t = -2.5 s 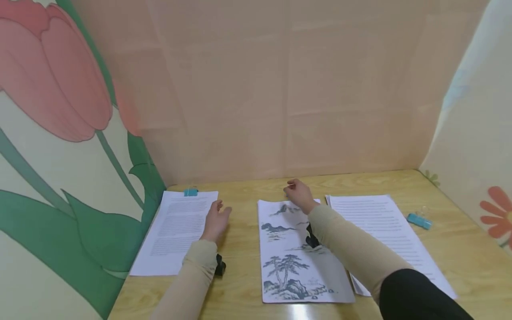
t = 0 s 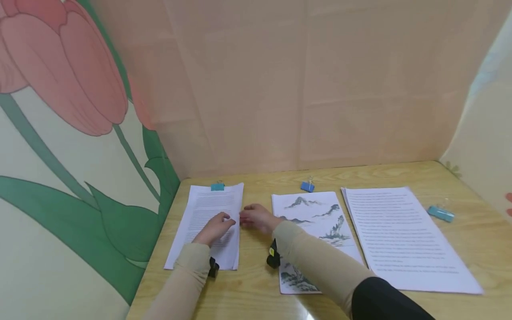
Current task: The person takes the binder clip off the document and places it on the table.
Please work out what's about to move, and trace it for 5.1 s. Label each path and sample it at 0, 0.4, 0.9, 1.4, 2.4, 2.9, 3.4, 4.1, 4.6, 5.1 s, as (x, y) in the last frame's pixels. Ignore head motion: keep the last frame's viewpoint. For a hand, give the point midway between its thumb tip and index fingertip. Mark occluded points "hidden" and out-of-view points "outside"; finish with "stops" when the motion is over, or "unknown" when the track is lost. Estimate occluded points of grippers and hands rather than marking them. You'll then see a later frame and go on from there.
stack of printed text pages: (207, 225) (208, 227) (212, 227) (217, 227) (222, 234) (222, 236) (224, 238) (226, 239) (227, 242) (229, 243)
teal binder clip: (218, 187) (222, 188) (222, 188) (224, 188) (228, 192) (228, 193) (228, 194) (231, 193) stops
left hand: (242, 221) (236, 219) (209, 213) (204, 213) (208, 215) (208, 207) unknown
right hand: (252, 212) (252, 215) (253, 212) (255, 209) (263, 212) (264, 214) (263, 218) (265, 219) (266, 195) unknown

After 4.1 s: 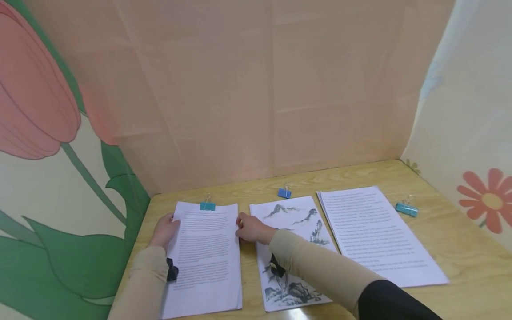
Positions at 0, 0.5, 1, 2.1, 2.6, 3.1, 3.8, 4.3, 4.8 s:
stack of printed text pages: (205, 256) (206, 259) (208, 259) (210, 260) (208, 260) (211, 260) stops
teal binder clip: (207, 206) (209, 207) (211, 206) (215, 205) (212, 205) (214, 205) (216, 202) (222, 191) (230, 195)
left hand: (185, 218) (187, 220) (191, 219) (194, 218) (191, 219) (194, 218) (196, 219) (196, 221) (195, 223)
right hand: (245, 230) (245, 205) unknown

